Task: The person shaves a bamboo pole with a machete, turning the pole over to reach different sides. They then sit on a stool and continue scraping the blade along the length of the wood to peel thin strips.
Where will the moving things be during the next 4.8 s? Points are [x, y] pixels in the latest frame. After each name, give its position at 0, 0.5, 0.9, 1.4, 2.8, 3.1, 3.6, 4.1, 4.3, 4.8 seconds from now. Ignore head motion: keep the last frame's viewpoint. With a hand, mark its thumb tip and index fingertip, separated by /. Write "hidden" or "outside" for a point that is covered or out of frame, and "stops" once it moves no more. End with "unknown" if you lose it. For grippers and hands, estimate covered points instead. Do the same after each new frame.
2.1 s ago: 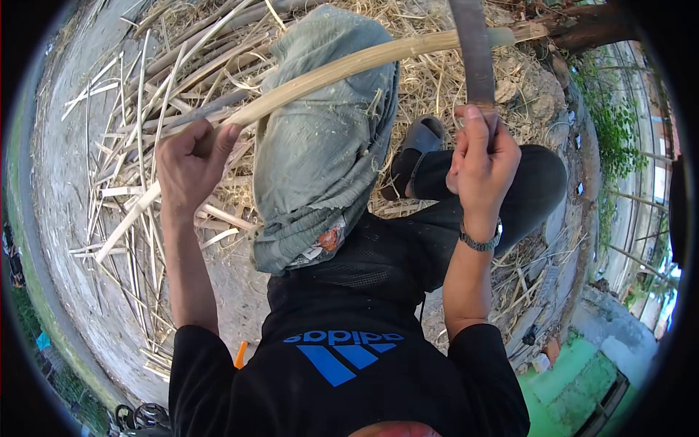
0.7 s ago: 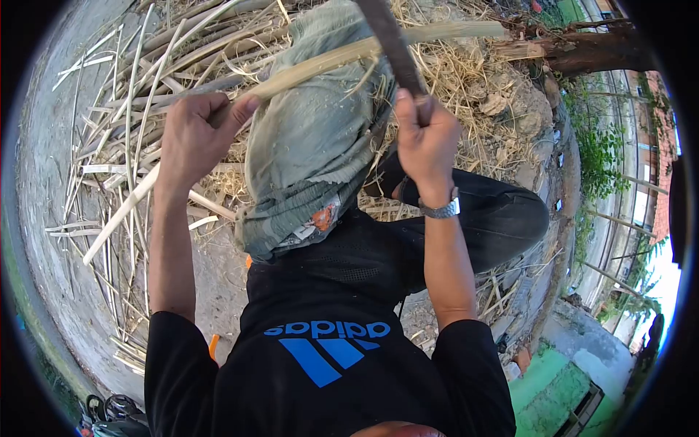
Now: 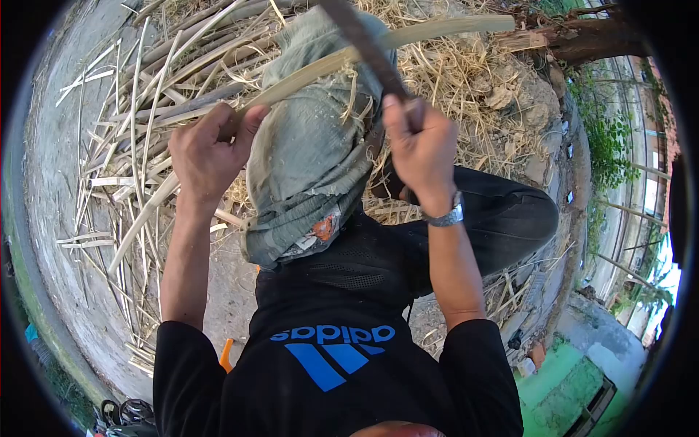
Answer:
long split bamboo strip: [286, 87] [297, 82] [278, 83] [285, 58] [293, 51] [288, 53] [309, 49] [317, 45] [316, 50] [322, 52]
machete with wooden handle: [366, 46] [370, 56] [478, 35] [449, 17] [418, 33] [518, 40] [465, 44] [396, 37] [432, 37] [343, 33]
left hand: [264, 106]/[232, 130] [242, 131]/[220, 134] [174, 178]/[165, 203] [192, 123]/[167, 152] [139, 148]/[129, 145] [138, 148]/[131, 145] [130, 146]/[123, 150] [144, 134]/[137, 132] [138, 138]/[133, 136] [147, 139]/[142, 135]
right hand: [387, 97]/[402, 126] [386, 111]/[402, 132] [457, 69]/[447, 99] [435, 47]/[432, 82] [413, 72]/[416, 103] [508, 65]/[495, 98] [454, 76]/[442, 106] [400, 90]/[397, 121] [438, 91]/[438, 126] [378, 109]/[371, 140]

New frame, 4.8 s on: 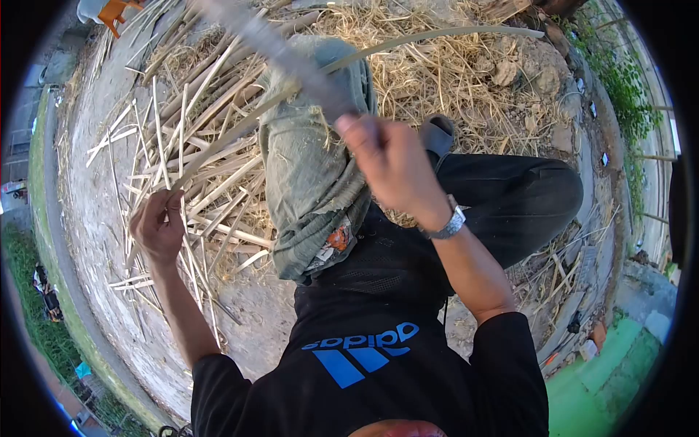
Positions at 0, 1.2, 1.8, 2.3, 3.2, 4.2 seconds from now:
long split bamboo strip: [304, 82] [322, 103] [318, 100] [320, 96] [317, 100] [303, 108]
machete with wooden handle: [297, 68] [309, 78] [292, 60] [289, 74] [339, 59] [420, 27]
left hand: [174, 188]/[169, 185] [235, 183]/[213, 201] [250, 170]/[227, 197] [267, 148]/[237, 180] [271, 141]/[242, 167] [271, 140]/[246, 155]
right hand: [342, 125]/[356, 152] [361, 135]/[386, 150] [354, 132]/[378, 146] [346, 128]/[367, 146] [364, 125]/[380, 146] [434, 83]/[442, 119]

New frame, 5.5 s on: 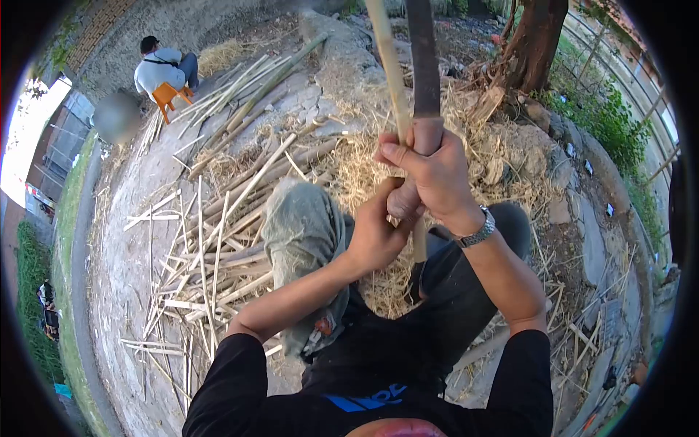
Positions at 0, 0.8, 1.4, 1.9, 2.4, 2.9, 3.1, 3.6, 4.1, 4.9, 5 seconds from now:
long split bamboo strip: [404, 129] [359, 107] [343, 120] [332, 157] [325, 159] [327, 160] [327, 155] [330, 166] [327, 162] [333, 196] [331, 195]
machete with wooden handle: [425, 71] [382, 70] [378, 66] [321, 151] [334, 108] [359, 80] [327, 131] [384, 68] [436, 55] [400, 79] [399, 81]
left hand: [416, 205]/[412, 187] [363, 95]/[356, 69] [338, 122]/[337, 130] [329, 156]/[331, 168] [325, 160]/[326, 174] [323, 160]/[325, 173] [325, 157]/[327, 169] [328, 166]/[325, 170] [324, 162]/[325, 176] [352, 178]/[347, 184] [350, 177]/[347, 183]
right hand: [388, 142]/[391, 137] [431, 133]/[435, 127] [402, 125]/[415, 115] [368, 164]/[394, 154] [371, 136]/[402, 147] [387, 118]/[410, 141] [368, 147]/[396, 155] [407, 105]/[431, 130] [458, 89]/[469, 117] [412, 130]/[422, 131] [414, 131]/[426, 134]

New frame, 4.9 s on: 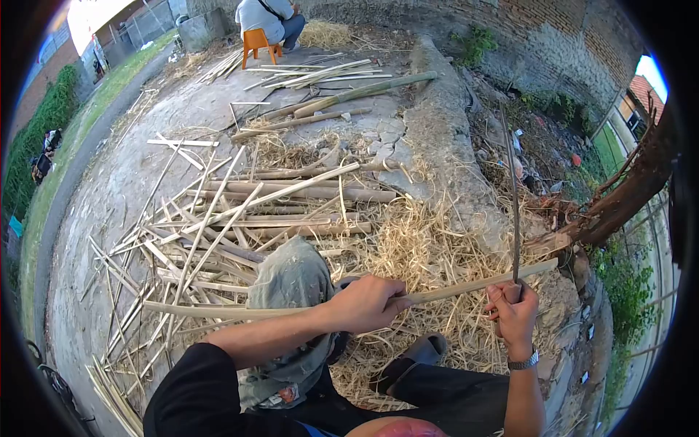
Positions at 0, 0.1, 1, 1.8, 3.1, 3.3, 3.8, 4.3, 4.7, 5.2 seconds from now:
long split bamboo strip: [377, 305] [375, 303] [394, 297] [403, 297] [417, 295] [421, 293] [402, 281] [400, 281] [399, 285] [395, 288]
machete with wooden handle: [516, 219] [512, 218] [524, 218] [455, 292] [474, 234] [459, 223] [577, 235] [506, 266] [416, 261] [411, 265]
left hand: [408, 301]/[397, 299] [407, 299]/[398, 298] [429, 294]/[427, 277] [410, 298]/[385, 301] [422, 290]/[413, 300] [427, 290]/[416, 299] [405, 278]/[396, 284] [413, 278]/[404, 280] [408, 284]/[402, 285] [403, 285]/[397, 286]
right hand: [492, 284]/[498, 285] [493, 284]/[499, 288] [485, 274]/[497, 296] [470, 307]/[479, 301] [455, 299]/[473, 288] [451, 296]/[464, 284] [540, 278]/[552, 273] [503, 302]/[505, 297] [436, 327]/[462, 311] [435, 327]/[458, 316]

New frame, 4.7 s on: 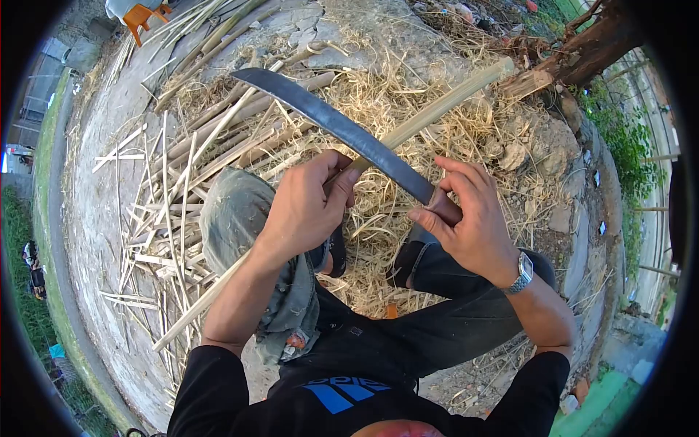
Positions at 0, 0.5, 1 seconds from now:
machete with wooden handle: [355, 137] [352, 143] [360, 153]
right hand: [415, 214]/[443, 183] [413, 214]/[440, 190] [418, 218]/[445, 198]

